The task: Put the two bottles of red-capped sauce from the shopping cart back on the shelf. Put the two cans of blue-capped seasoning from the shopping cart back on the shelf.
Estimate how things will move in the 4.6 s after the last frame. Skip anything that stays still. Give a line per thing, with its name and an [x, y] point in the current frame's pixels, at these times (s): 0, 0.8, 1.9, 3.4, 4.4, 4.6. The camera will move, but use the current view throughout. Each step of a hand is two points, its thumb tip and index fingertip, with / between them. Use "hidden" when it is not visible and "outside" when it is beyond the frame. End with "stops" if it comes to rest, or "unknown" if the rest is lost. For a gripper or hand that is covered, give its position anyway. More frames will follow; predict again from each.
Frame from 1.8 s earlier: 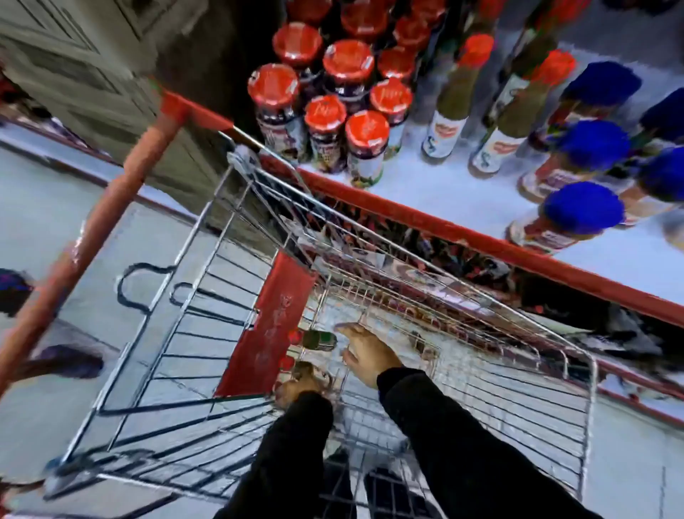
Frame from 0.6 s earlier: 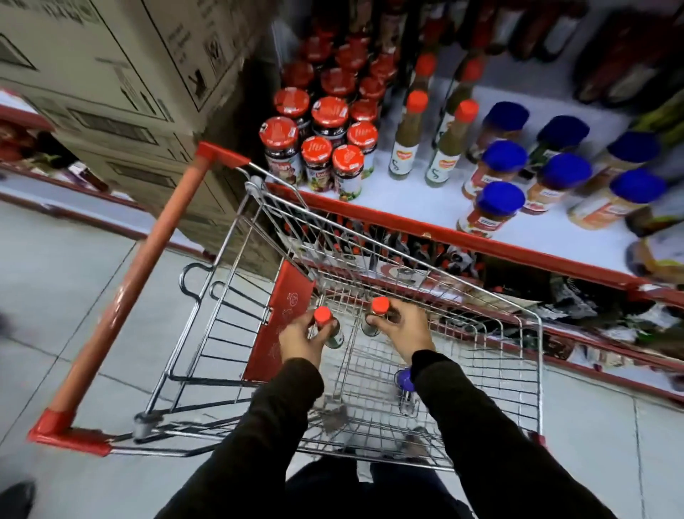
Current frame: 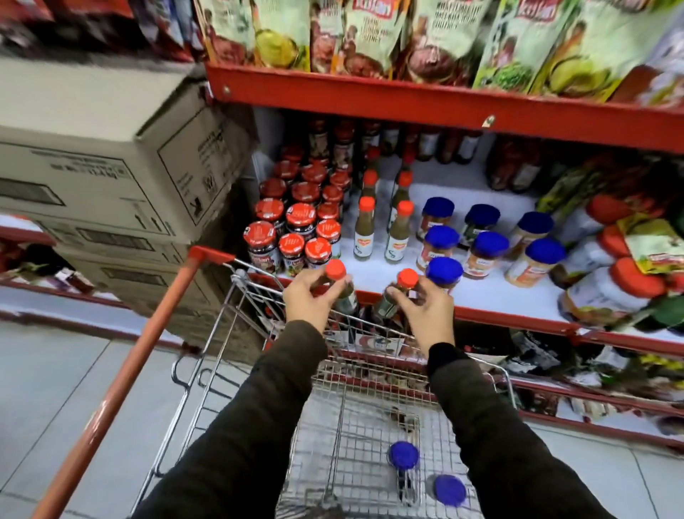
red-capped green sauce bottle: [341, 288] [359, 257] stops
red-capped green sauce bottle: [395, 295] [397, 264] stops
blue-capped seasoning jar with dark label: [403, 458] [403, 458] [403, 458] [482, 335] [494, 285] [493, 285]
blue-capped seasoning jar with orange label: [446, 489] [446, 489] [446, 485] [566, 355] [544, 292] [541, 292]
left hand: [348, 279]/[337, 274] [369, 249]/[358, 241] [401, 469]/[391, 434] [508, 354]/[477, 323] [515, 302]/[490, 272] [511, 308]/[489, 275]
right hand: [388, 288]/[395, 283] [387, 264]/[399, 254] [453, 504]/[445, 464] [552, 370]/[563, 344] [545, 304]/[566, 277] [536, 309]/[569, 279]

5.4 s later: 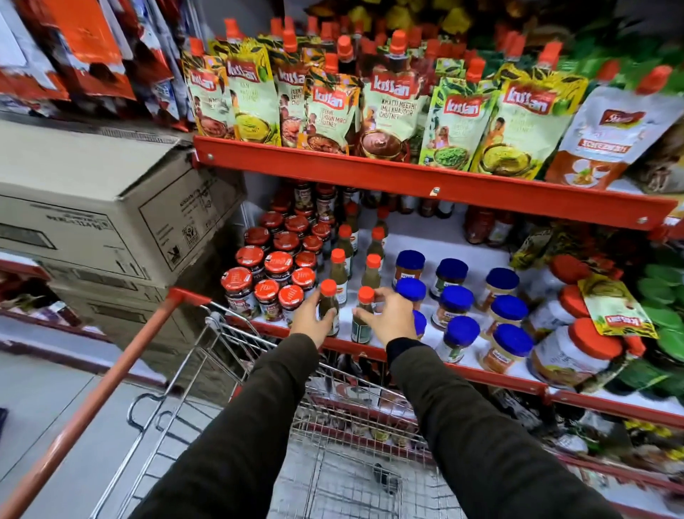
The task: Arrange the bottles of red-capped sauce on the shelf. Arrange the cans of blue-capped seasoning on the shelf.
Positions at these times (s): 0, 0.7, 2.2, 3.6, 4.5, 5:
left hand: [333, 312]/[325, 289] [337, 301]/[320, 290] [340, 303]/[318, 299] [456, 326]/[447, 325] [504, 347]/[488, 337] [519, 339]/[499, 341]
right hand: [355, 310]/[369, 295] [356, 311]/[361, 286] [358, 310]/[364, 298] [499, 325]/[470, 324] [549, 366]/[532, 354] [555, 351]/[531, 341]

